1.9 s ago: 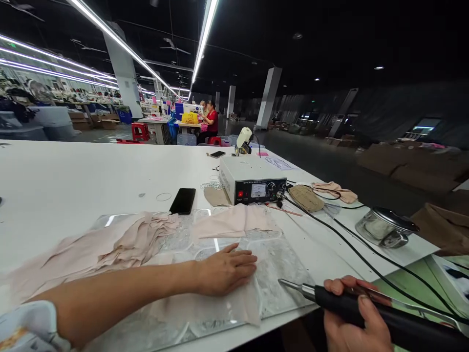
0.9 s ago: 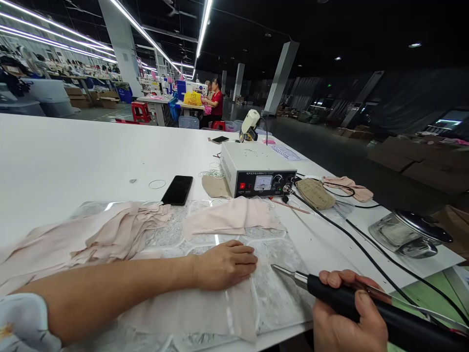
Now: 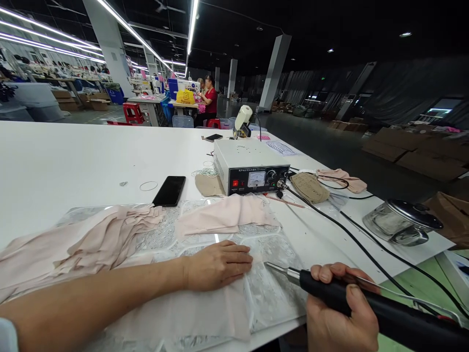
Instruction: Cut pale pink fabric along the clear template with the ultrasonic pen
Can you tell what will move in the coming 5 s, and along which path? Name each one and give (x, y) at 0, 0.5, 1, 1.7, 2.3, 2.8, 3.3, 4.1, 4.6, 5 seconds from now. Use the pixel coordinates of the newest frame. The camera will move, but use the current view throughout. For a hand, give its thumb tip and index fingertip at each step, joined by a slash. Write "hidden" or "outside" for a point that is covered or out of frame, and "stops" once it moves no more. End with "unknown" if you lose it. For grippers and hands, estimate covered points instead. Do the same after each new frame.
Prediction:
black ultrasonic pen with metal tip: (368, 308) (369, 308) (369, 304) (361, 295) (354, 283) (350, 277) (336, 273) (345, 283) (354, 288) (359, 289)
right hand: (347, 286)/(355, 279) (345, 286)/(351, 277) (345, 282)/(350, 274) (334, 272)/(340, 272) (324, 260)/(331, 257) (320, 256)/(326, 256) (307, 254)/(311, 253) (315, 262)/(319, 261) (324, 263)/(329, 262) (326, 264)/(334, 263)

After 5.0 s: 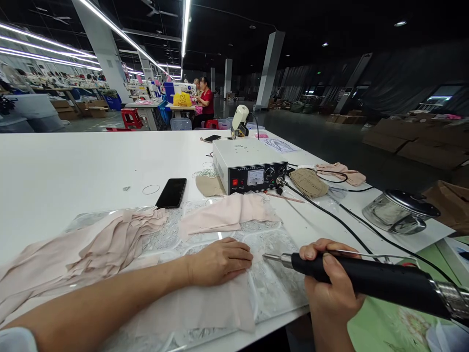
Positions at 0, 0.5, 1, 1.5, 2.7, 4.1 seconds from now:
black ultrasonic pen with metal tip: (355, 276) (350, 271) (345, 273) (343, 270) (357, 278) (395, 324)
pale pink fabric piece: (198, 303) (197, 304) (198, 305) (197, 306) (182, 311) (193, 275)
left hand: (248, 272)/(254, 271) (248, 273)/(254, 274) (248, 273)/(253, 273) (248, 273)/(253, 275) (212, 282)/(215, 287) (252, 310)/(255, 290)
right hand: (324, 254)/(331, 253) (322, 251)/(328, 251) (316, 254)/(318, 252) (312, 252)/(316, 252) (323, 258)/(328, 253) (362, 297)/(362, 289)

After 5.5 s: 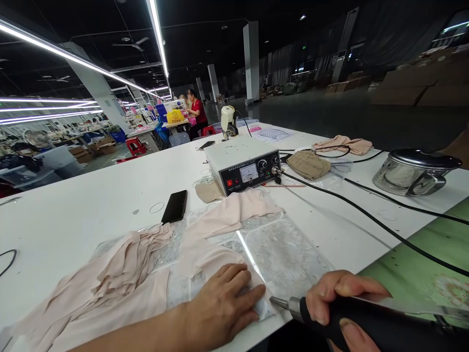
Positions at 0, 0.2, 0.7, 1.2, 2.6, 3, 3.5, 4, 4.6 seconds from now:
black ultrasonic pen with metal tip: (377, 326) (373, 323) (348, 292) (334, 285) (306, 263) (297, 258) (298, 254) (310, 264) (318, 274)
left hand: (257, 316)/(267, 289) (259, 325)/(268, 295) (260, 329)/(268, 297) (262, 330)/(267, 297) (263, 333)/(265, 299) (264, 331)/(263, 300) (264, 330)/(262, 301) (262, 331)/(265, 298) (241, 296)/(251, 281)
right hand: (341, 309)/(345, 297) (341, 313)/(345, 294) (317, 275)/(324, 269) (306, 269)/(313, 267) (279, 248)/(289, 250) (273, 245)/(284, 247) (275, 242)/(281, 242) (281, 248)/(285, 250) (285, 254)/(292, 255)

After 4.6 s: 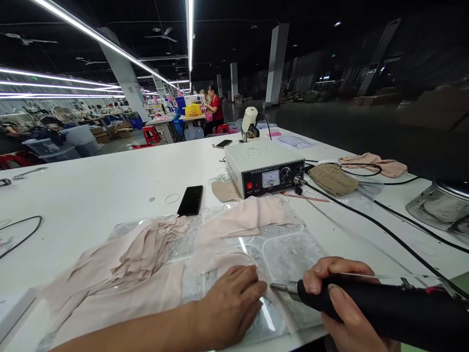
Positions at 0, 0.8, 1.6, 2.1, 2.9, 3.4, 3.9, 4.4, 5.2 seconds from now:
black ultrasonic pen with metal tip: (370, 303) (372, 303) (345, 276) (343, 275) (395, 334) (401, 326) (421, 340) outside (426, 345)
pale pink fabric piece: (216, 262) (217, 262) (215, 263) (216, 264) (207, 290) (204, 290) (197, 321) (206, 308) (202, 305)
left hand: (260, 304)/(270, 289) (255, 303)/(269, 287) (253, 304)/(270, 287) (253, 306)/(269, 287) (251, 276)/(255, 267) (240, 265)/(237, 251) (238, 297)/(251, 285) (266, 283)/(275, 277) (267, 282)/(269, 279)
right hand: (328, 273)/(333, 275) (335, 279)/(340, 277) (307, 257)/(311, 253) (304, 256)/(310, 257) (350, 306)/(351, 297) (368, 301)/(372, 291) unknown

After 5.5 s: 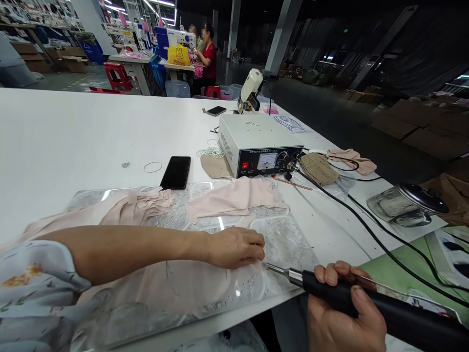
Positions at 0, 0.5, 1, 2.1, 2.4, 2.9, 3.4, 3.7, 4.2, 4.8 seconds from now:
black ultrasonic pen with metal tip: (372, 308) (370, 312) (371, 312) (371, 310) (368, 306) (365, 302) (364, 305) (366, 306) (370, 307) (363, 300)
left hand: (253, 261)/(257, 264) (252, 263)/(256, 273) (250, 262)/(256, 273) (251, 263)/(255, 270) (251, 264)/(256, 270) (250, 264)/(256, 269) (251, 265)/(256, 269) (251, 264)/(255, 269) (252, 263)/(254, 265) (249, 258)/(251, 258)
right hand: (354, 290)/(357, 281) (356, 298)/(364, 288) (356, 298)/(363, 288) (359, 294)/(365, 286) (356, 291)/(360, 284) (348, 286)/(356, 283) (344, 285)/(353, 284) (345, 284)/(355, 284) (343, 285)/(351, 280) (340, 280)/(350, 277)

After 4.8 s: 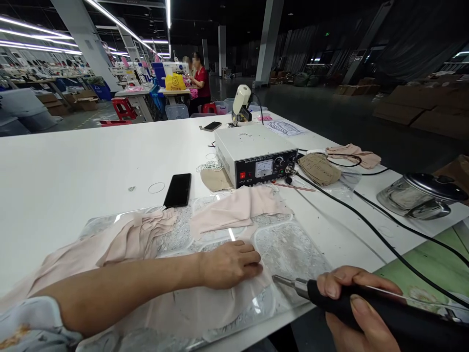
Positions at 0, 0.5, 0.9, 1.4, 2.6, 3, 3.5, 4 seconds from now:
black ultrasonic pen with metal tip: (375, 311) (359, 297) (366, 305) (363, 303) (338, 287) (329, 276) (339, 281) (329, 277)
left hand: (256, 271)/(259, 271) (256, 272)/(259, 271) (255, 272)/(259, 269) (251, 270)/(258, 266) (250, 274)/(254, 270) (251, 273)/(254, 270) (248, 272)/(254, 268) (246, 270)/(250, 265)
right hand: (348, 290)/(359, 284) (331, 278)/(341, 275) (336, 282)/(345, 282) (336, 278)/(344, 281) (320, 268)/(330, 277) (309, 259)/(320, 262) (317, 263)/(326, 265) (312, 261)/(320, 265)

